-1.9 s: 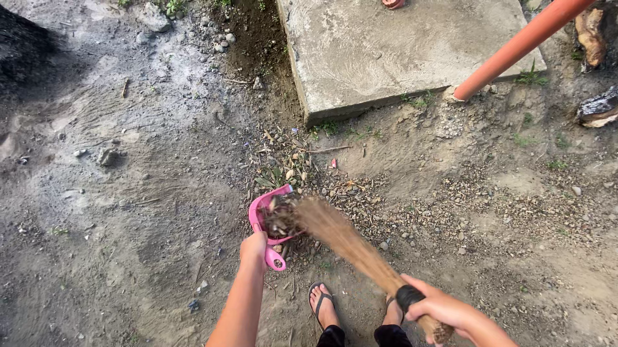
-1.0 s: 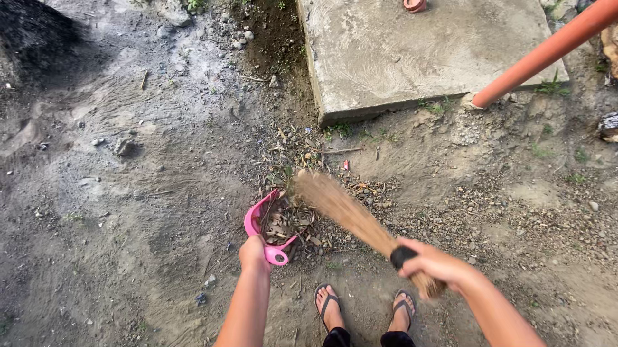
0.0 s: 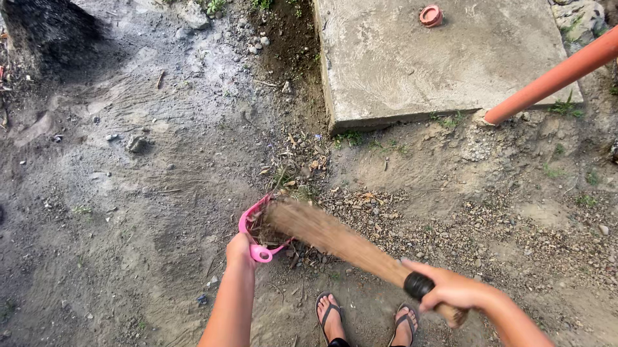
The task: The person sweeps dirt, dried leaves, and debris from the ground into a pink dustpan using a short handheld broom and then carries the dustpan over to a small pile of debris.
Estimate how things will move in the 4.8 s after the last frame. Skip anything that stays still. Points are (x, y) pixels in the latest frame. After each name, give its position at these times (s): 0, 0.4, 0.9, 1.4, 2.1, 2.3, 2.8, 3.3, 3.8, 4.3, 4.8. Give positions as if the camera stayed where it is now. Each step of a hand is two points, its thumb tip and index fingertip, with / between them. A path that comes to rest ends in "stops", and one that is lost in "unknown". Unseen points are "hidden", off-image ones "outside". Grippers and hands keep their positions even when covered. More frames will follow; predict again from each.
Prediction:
pink long-handled dustpan: (265, 227) (264, 231) (259, 237) (259, 242) (257, 241) (261, 220) (252, 173) (164, 136) (25, 80) outside outside
short stick broom with black binding: (359, 254) (344, 236) (335, 259) (325, 193) (320, 261) (339, 246) (358, 204) (285, 156) (144, 94) (36, 8) outside
left hand: (251, 238)/(253, 232) (245, 242)/(247, 242) (259, 234)/(259, 231) (233, 245)/(241, 244) (259, 253)/(258, 244) (261, 246)/(261, 239) (253, 205)/(253, 196) (166, 174)/(169, 173) (26, 125)/(38, 126) outside outside
right hand: (426, 309)/(402, 259) (371, 279)/(360, 250) (392, 305)/(367, 260) (342, 233)/(340, 204) (361, 302)/(347, 264) (386, 294)/(366, 251) (416, 260)/(394, 211) (343, 205)/(329, 160) (197, 137)/(192, 98) (91, 35)/(87, 13) outside

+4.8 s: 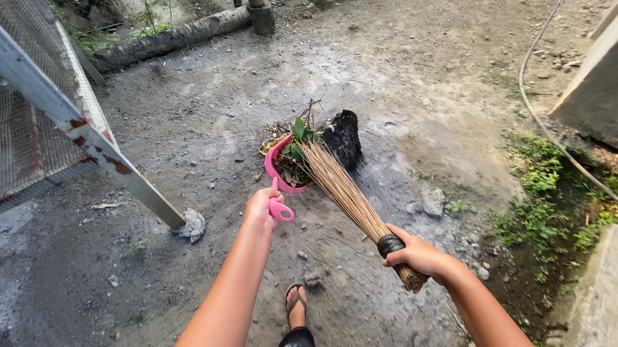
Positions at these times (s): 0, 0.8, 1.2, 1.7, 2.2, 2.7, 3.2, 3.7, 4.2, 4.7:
pink long-handled dustpan: (287, 168) (259, 68) (258, 50) (267, 49) (307, 71) (317, 140) (316, 190) (313, 193) (308, 193) (281, 155)
short stick broom with black binding: (359, 210) (314, 94) (319, 88) (323, 108) (356, 136) (379, 208) (379, 220) (361, 207) (337, 207) (320, 158)
left hand: (278, 190)/(276, 191) (268, 103)/(264, 103) (263, 104)/(258, 95) (264, 101)/(263, 94) (296, 117)/(297, 116) (300, 164)/(303, 165) (304, 185)/(305, 188) (306, 184)/(306, 186) (299, 187)/(299, 189) (268, 161)/(269, 161)
right hand: (387, 263)/(384, 225) (318, 126)/(335, 108) (326, 124)/(341, 109) (329, 133)/(332, 136) (361, 170)/(365, 172) (373, 230)/(378, 238) (366, 232)/(372, 235) (378, 223)/(377, 223) (334, 219)/(338, 222) (332, 175)/(339, 173)

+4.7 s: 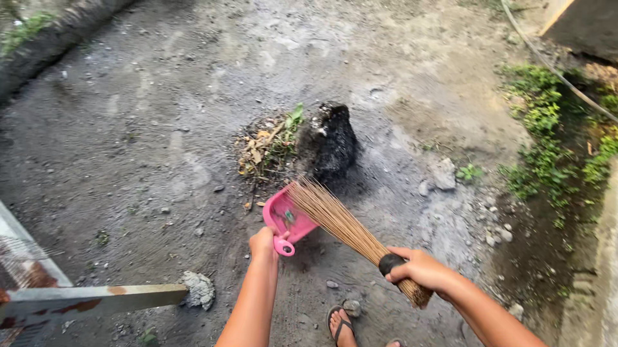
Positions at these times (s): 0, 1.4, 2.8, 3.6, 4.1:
pink long-handled dustpan: (289, 216) (293, 94) (501, 288) outside outside
short stick broom with black binding: (357, 239) (361, 176) outside outside outside
left hand: (275, 231)/(275, 229) (306, 192)/(295, 172) (461, 345)/(449, 333) outside outside
right hand: (391, 277)/(387, 252) (379, 238)/(380, 220) outside outside outside

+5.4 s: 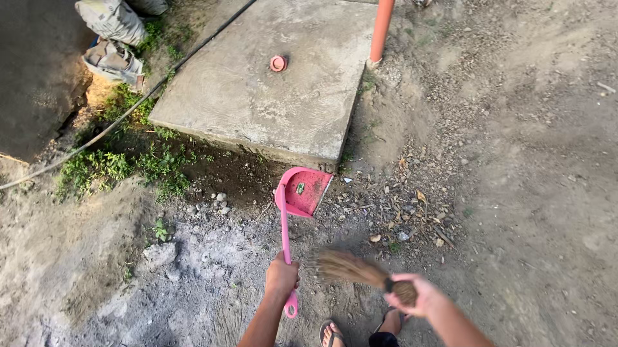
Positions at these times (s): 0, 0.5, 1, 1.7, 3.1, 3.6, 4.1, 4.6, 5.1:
pink long-handled dustpan: (301, 194) (343, 188) (372, 187) (386, 204) (370, 176) (365, 178) (356, 181) (354, 179) (353, 184)
short stick broom with black binding: (367, 275) (415, 260) (483, 246) (439, 250) (402, 212) (380, 213) (422, 185) (379, 201) (404, 167)
left hand: (296, 263)/(289, 255) (331, 244)/(330, 241) (360, 223)/(358, 229) (374, 207)/(370, 209) (365, 170)/(368, 174) (345, 172)/(346, 176) (334, 172)/(337, 172) (339, 174)/(345, 178) (328, 180)/(334, 182)
right hand: (393, 278)/(391, 289) (438, 281)/(434, 290) (495, 268)/(493, 276) (420, 265)/(418, 269) (406, 245)/(408, 246) (364, 242)/(373, 239) (418, 206)/(425, 205) (375, 228)/(379, 226) (397, 190)/(408, 183)

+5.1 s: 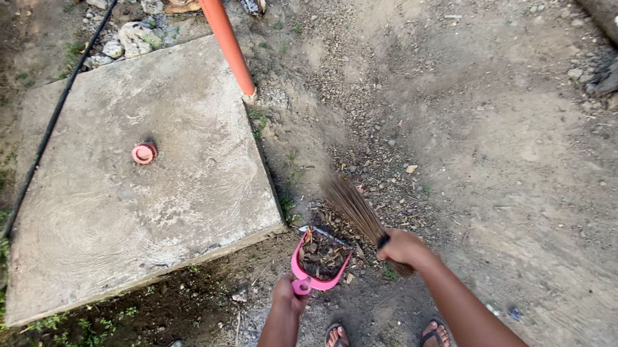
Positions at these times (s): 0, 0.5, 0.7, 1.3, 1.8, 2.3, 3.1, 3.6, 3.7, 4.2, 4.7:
pink long-handled dustpan: (321, 260) (325, 261) (319, 256) (306, 273) (311, 267) (295, 265) (289, 267) (290, 277) (290, 279) (281, 279) (278, 278)
short stick broom with black binding: (367, 222) (371, 287) (392, 275) (352, 295) (426, 269) (322, 309) (302, 332) (335, 269) (329, 270) (335, 302) (298, 319)
left hand: (292, 276)/(299, 273) (289, 269)/(297, 269) (287, 278)/(293, 279) (287, 273)/(294, 270) (278, 281)/(285, 282) (277, 262)/(283, 266) (269, 271)/(269, 283) (263, 279)/(264, 285) (263, 282)/(262, 286) (240, 281)/(244, 284) (255, 272)/(259, 274)
right hand: (381, 259)/(382, 236) (401, 325)/(395, 291) (420, 312)/(420, 275) (375, 337)/(379, 325) (454, 320)/(461, 295) outside/(321, 333) outside (323, 322)/(350, 286) (321, 322)/(343, 286) outside/(354, 317) outside/(309, 343)

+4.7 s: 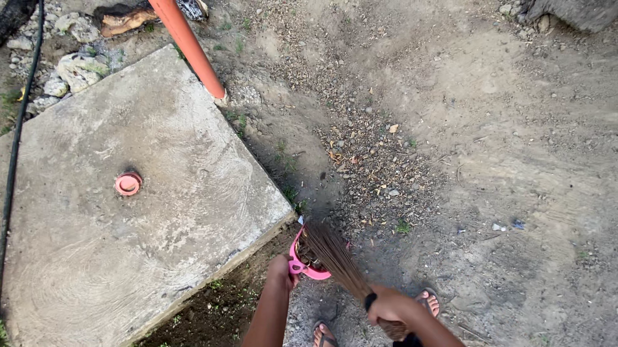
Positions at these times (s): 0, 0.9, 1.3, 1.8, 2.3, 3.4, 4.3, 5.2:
pink long-handled dustpan: (314, 254) (310, 255) (330, 236) (334, 217) (255, 239) outside outside hidden
short stick broom with black binding: (351, 278) (372, 298) (418, 257) (419, 217) (352, 225) outside outside outside
left hand: (290, 255)/(294, 256) (279, 267)/(291, 276) (294, 269)/(300, 270) (302, 266)/(309, 266) (247, 312)/(256, 306) outside outside unknown
right hand: (372, 322)/(367, 296) (399, 339)/(393, 316) (442, 292)/(438, 275) (456, 249)/(446, 228) (403, 253)/(386, 229) outside outside outside

